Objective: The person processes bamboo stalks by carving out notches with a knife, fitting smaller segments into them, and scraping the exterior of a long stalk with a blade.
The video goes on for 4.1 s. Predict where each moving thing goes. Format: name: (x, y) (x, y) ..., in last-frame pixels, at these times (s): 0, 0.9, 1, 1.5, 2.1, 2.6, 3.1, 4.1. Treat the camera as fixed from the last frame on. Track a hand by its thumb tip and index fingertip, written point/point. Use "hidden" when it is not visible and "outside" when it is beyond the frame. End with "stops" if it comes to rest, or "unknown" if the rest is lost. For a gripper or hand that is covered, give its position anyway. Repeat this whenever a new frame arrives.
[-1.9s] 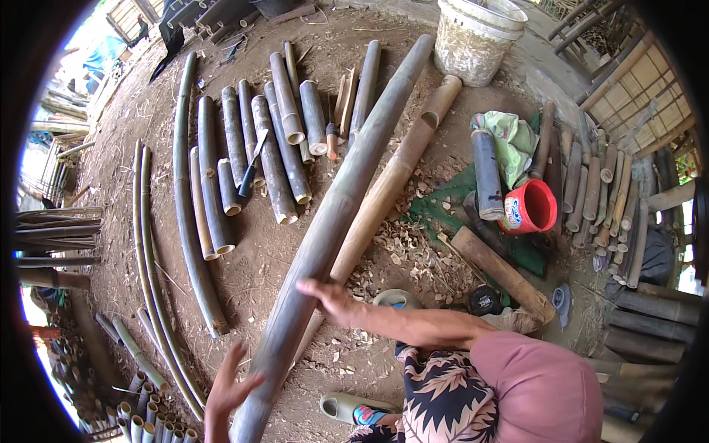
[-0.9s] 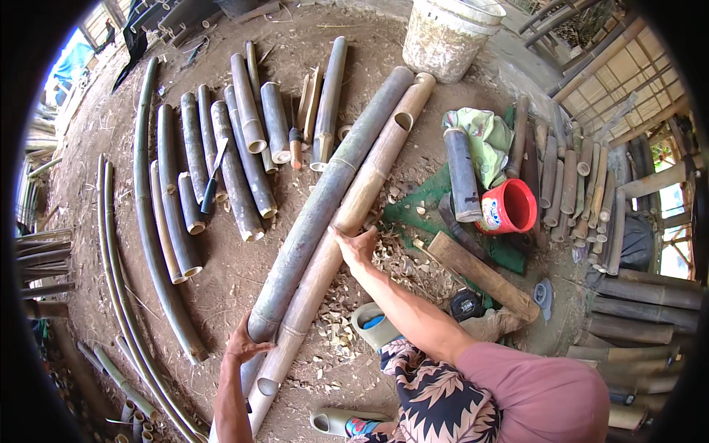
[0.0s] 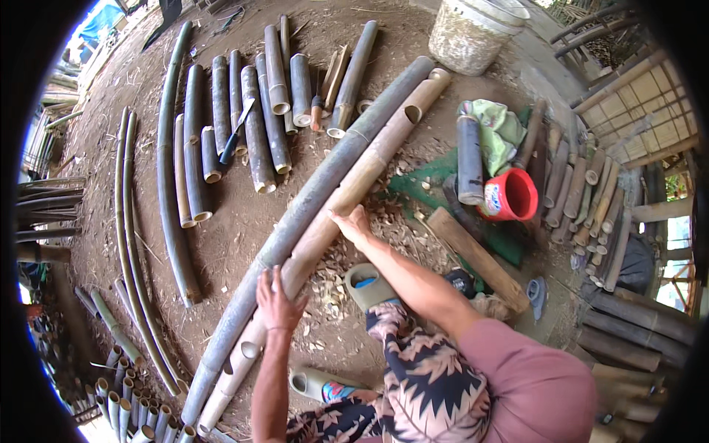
long gray bamboo pole: (282, 238) (272, 276) (272, 276) (337, 177) (320, 192) (336, 165) (336, 158) (342, 151)
tan bamboo pole with notches: (310, 249) (314, 295) (314, 295) (314, 295) (358, 186) stops
dark-handled carving knife: (461, 208) (469, 144) (469, 137) (471, 102) (451, 86) stops
left hand: (304, 297)/(272, 266) (329, 213)/(307, 190) (345, 238)/(313, 198) (344, 184)/(311, 170) (308, 208)/(296, 207) (349, 171)/(329, 165) (352, 168)/(329, 168) (348, 178)/(322, 163)
right hand: (330, 213)/(350, 206) (485, 223)/(484, 216) (483, 226)/(481, 218) (465, 105)/(466, 107) (439, 85)/(442, 89) stops

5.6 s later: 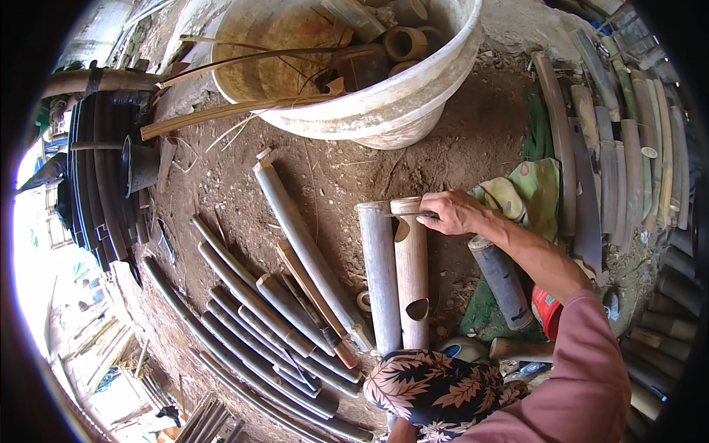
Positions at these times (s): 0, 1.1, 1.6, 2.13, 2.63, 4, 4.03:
dark-handled carving knife: (419, 214) (420, 210) (411, 241) (427, 283) (421, 291) stops
left hand: (413, 358)/(377, 352) (423, 360)/(379, 357) (427, 358)/(378, 355) stops
right hand: (420, 221)/(421, 212) (424, 216)/(425, 209) (414, 256)/(409, 241) (432, 290)/(436, 286) stops

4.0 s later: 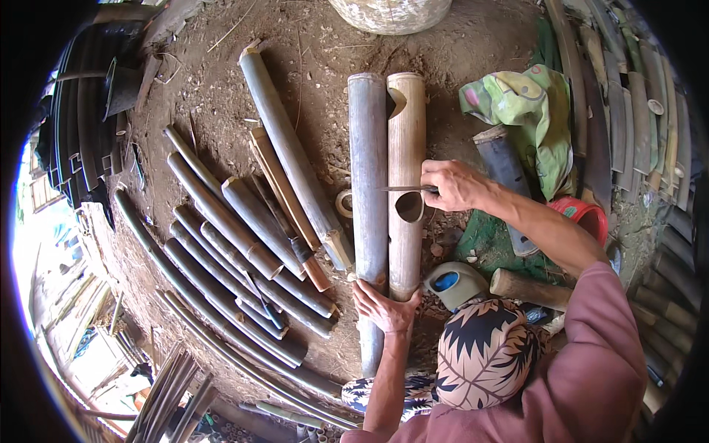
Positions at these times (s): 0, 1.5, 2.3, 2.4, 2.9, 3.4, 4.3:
dark-handled carving knife: (414, 188) (429, 237) (423, 228) (428, 226) (410, 306) (415, 305) (407, 357)
left hand: (418, 288)/(357, 281) (422, 297)/(363, 296) (423, 307)/(366, 301) (425, 306)/(368, 300) (417, 348)/(367, 352) unknown
right hand: (425, 195)/(427, 188) (430, 242)/(434, 237) (432, 235)/(435, 231) (437, 243)/(432, 233) (418, 313)/(413, 306) (421, 312)/(422, 304) (410, 362)/(413, 357)

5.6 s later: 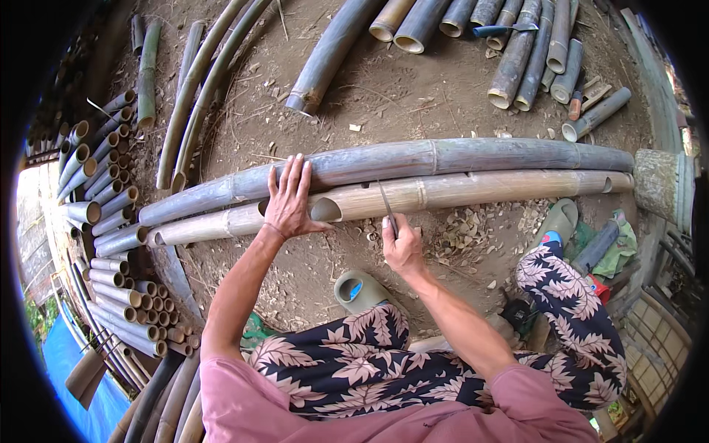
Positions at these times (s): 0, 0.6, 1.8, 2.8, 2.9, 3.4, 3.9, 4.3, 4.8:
dark-handled carving knife: (389, 213) (379, 211) (365, 185) (303, 227) (303, 228) (304, 227) (298, 230) (279, 229) (280, 231)
left hand: (329, 228)/(305, 161) (326, 228)/(310, 163) (198, 289)/(155, 251) (246, 239)/(228, 184) stops
right hand: (386, 221)/(387, 221) (375, 217)/(379, 221) (355, 184)/(365, 168) (298, 235)/(303, 237) (297, 234)/(302, 237) (299, 235)/(304, 239) (289, 239)/(294, 243) (275, 237)/(279, 238) (275, 238)/(280, 240)

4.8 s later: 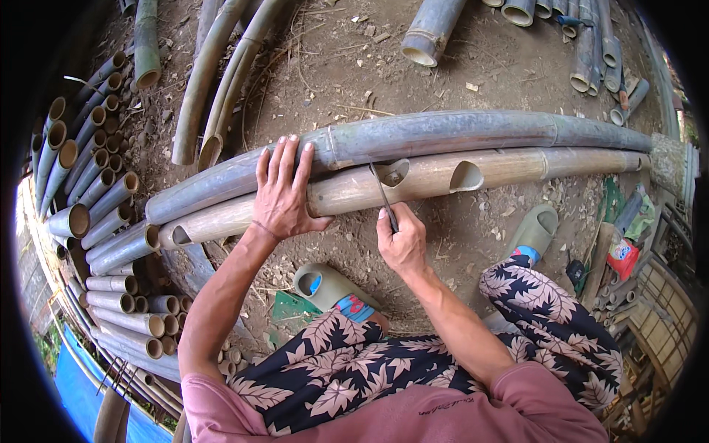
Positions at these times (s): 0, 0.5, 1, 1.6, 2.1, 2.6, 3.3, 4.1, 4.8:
tan bamboo pole with notches: (435, 175) (435, 175) (435, 175) (435, 175) (435, 175) (435, 175) (435, 175) (435, 175) (507, 144)
dark-handled carving knife: (387, 204) (426, 193) (150, 144) (144, 213) (144, 218) (146, 204) (147, 219) hidden (541, 233)
left hand: (328, 219)/(308, 143) (331, 217)/(310, 145) (289, 216)/(254, 152) (297, 203)/(259, 144) (302, 190)/(263, 138) (301, 190)/(262, 137) (299, 186)/(263, 138) (276, 209)/(246, 145) (481, 170)/(497, 132)
right hand: (383, 213)/(387, 215) (413, 187)/(411, 171) (188, 112)/(176, 107) (155, 193)/(154, 185) (155, 200)/(155, 187) (145, 174)/(144, 161) (157, 200)/(157, 186) unknown

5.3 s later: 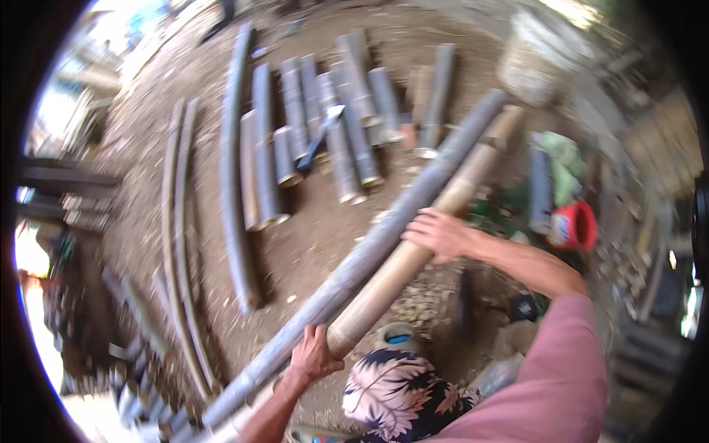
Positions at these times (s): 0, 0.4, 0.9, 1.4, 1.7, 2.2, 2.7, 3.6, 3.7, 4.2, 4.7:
long gray bamboo pole: (354, 269) (354, 269) (354, 269) (354, 269) (354, 269) (354, 269) (354, 269) (383, 237) (375, 235) (367, 225) (373, 231)
tan bamboo pole with notches: (377, 293) (241, 242) (168, 328) (167, 332) (167, 334) (134, 312) (124, 269) (146, 221) stops
left hand: (339, 363)/(319, 333) (239, 326)/(203, 273) outside outside outside (264, 428)/(238, 426) (179, 339)/(168, 340) (293, 371)/(276, 341) (295, 378)/(275, 341) (341, 330)/(323, 299) (355, 335)/(332, 303)
right hand: (430, 258)/(403, 234) (293, 223)/(270, 224) (162, 212)/(170, 218) (172, 287)/(179, 282) (175, 294)/(182, 295) (137, 289)/(146, 278) (379, 253)/(388, 215) (356, 273)/(354, 271) (354, 266)/(356, 262) (433, 168)/(440, 162) (542, 308)/(554, 280)

